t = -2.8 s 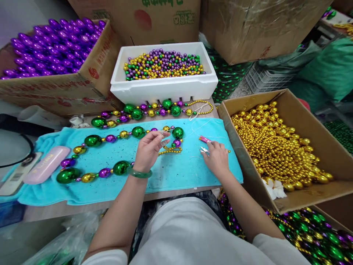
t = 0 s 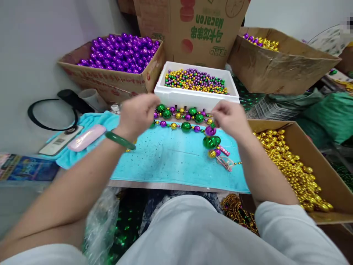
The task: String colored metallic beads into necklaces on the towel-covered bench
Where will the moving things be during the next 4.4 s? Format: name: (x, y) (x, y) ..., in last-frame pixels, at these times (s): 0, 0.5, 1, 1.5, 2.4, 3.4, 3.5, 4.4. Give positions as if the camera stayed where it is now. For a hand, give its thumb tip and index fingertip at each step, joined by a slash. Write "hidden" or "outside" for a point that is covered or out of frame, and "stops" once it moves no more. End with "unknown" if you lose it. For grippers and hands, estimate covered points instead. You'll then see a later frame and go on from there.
left hand: (153, 103)/(158, 102) (175, 140)/(176, 142) (177, 140)/(177, 142) (179, 142)/(179, 144) (180, 140)/(178, 143) (174, 144)/(176, 146) (173, 142)/(175, 144) (173, 140)/(172, 144)
right hand: (211, 113)/(212, 116) (181, 142)/(182, 143) (180, 141)/(179, 142) (179, 142)/(177, 144) (178, 142)/(177, 143) (181, 146)/(180, 149) (179, 148)/(179, 149) (178, 147)/(173, 147)

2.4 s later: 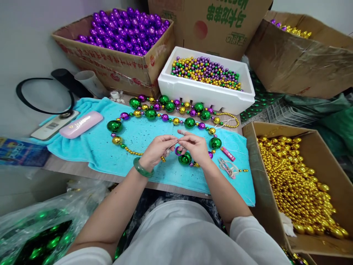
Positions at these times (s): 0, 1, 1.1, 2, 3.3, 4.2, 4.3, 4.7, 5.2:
left hand: (180, 140)/(178, 142) (173, 143)/(175, 145) (172, 141)/(175, 143) (172, 139)/(172, 143) (174, 143)/(174, 145) (173, 145)/(172, 147) (174, 146)/(173, 149) (173, 144)/(174, 146) (168, 141)/(168, 143)
right hand: (179, 142)/(177, 142) (182, 146)/(180, 149) (179, 148)/(179, 150) (177, 147)/(172, 146) (176, 142)/(173, 140) (174, 146)/(170, 143) (176, 135)/(171, 138) (174, 148)/(174, 148) (183, 147)/(187, 147)

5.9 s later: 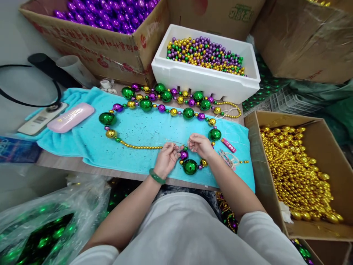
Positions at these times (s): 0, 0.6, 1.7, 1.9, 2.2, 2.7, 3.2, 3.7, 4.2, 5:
left hand: (175, 143)/(174, 145) (176, 141)/(174, 144) (173, 140)/(172, 143) (177, 143)/(175, 146) (179, 142)/(175, 147) (181, 145)/(177, 150) (178, 142)/(175, 146) (187, 144)/(183, 148) (182, 144)/(182, 147) (174, 137)/(172, 140)
right hand: (189, 137)/(192, 139) (192, 134)/(196, 137) (187, 135)/(193, 138) (183, 137)/(189, 138) (183, 140)/(189, 139) (183, 138)/(189, 137) (179, 130)/(185, 132) (179, 131)/(187, 131) (184, 132)/(192, 134) (190, 133)/(196, 134)

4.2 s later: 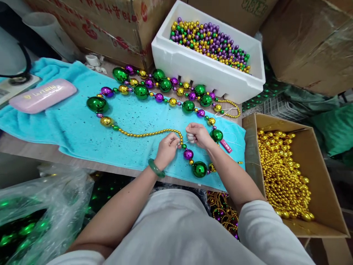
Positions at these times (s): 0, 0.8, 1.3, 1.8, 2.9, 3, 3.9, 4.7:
left hand: (179, 141)/(178, 144) (171, 132)/(169, 135) (171, 132)/(169, 136) (175, 137)/(172, 140) (182, 146)/(178, 150) (183, 149)/(178, 152) (183, 145)/(178, 145) (180, 144)/(179, 146)
right hand: (183, 128)/(190, 131) (189, 129)/(195, 131) (188, 131)/(193, 132) (187, 133)/(193, 134) (168, 164)/(166, 163) (165, 173)/(165, 172) (159, 187)/(162, 187) (182, 151)/(181, 150)

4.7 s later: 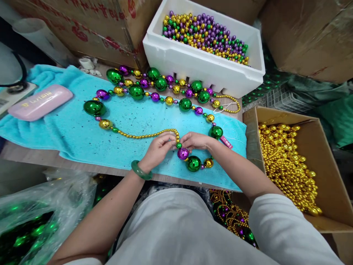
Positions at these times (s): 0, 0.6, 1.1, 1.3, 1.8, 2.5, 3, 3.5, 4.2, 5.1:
left hand: (177, 142)/(177, 145) (171, 146)/(173, 149) (175, 139)/(178, 138) (181, 135)/(181, 133) (187, 137)/(187, 143) (186, 135)/(185, 140) (185, 134)/(184, 139) (186, 136)/(184, 141) (185, 133)/(187, 135) (169, 138)/(169, 141)
right hand: (180, 150)/(180, 148) (188, 143)/(189, 145) (190, 141)/(187, 143) (191, 140)/(189, 141) (189, 135)/(185, 138) (187, 134)/(185, 133) (187, 137)/(187, 136) (189, 137)/(188, 138) (185, 137)/(184, 135) (211, 139)/(210, 141)

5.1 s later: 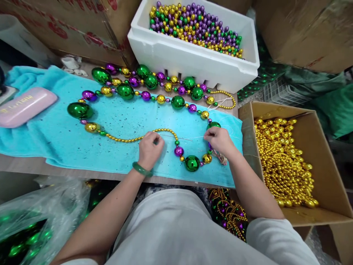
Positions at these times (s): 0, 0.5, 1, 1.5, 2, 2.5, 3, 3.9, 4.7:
left hand: (162, 138)/(162, 142) (174, 132)/(171, 135) (180, 135)/(179, 137) (183, 135)/(185, 134) (185, 135)/(184, 137) (185, 135)/(183, 138) (184, 133)/(181, 136) (183, 135)/(181, 135) (178, 134)/(179, 134)
right hand: (206, 138)/(205, 139) (190, 130)/(193, 130) (189, 132)/(191, 133) (187, 124)/(184, 127) (184, 123)/(181, 126) (184, 124)/(180, 126) (186, 131)/(184, 133) (181, 141)/(179, 142) (181, 138)/(184, 137)

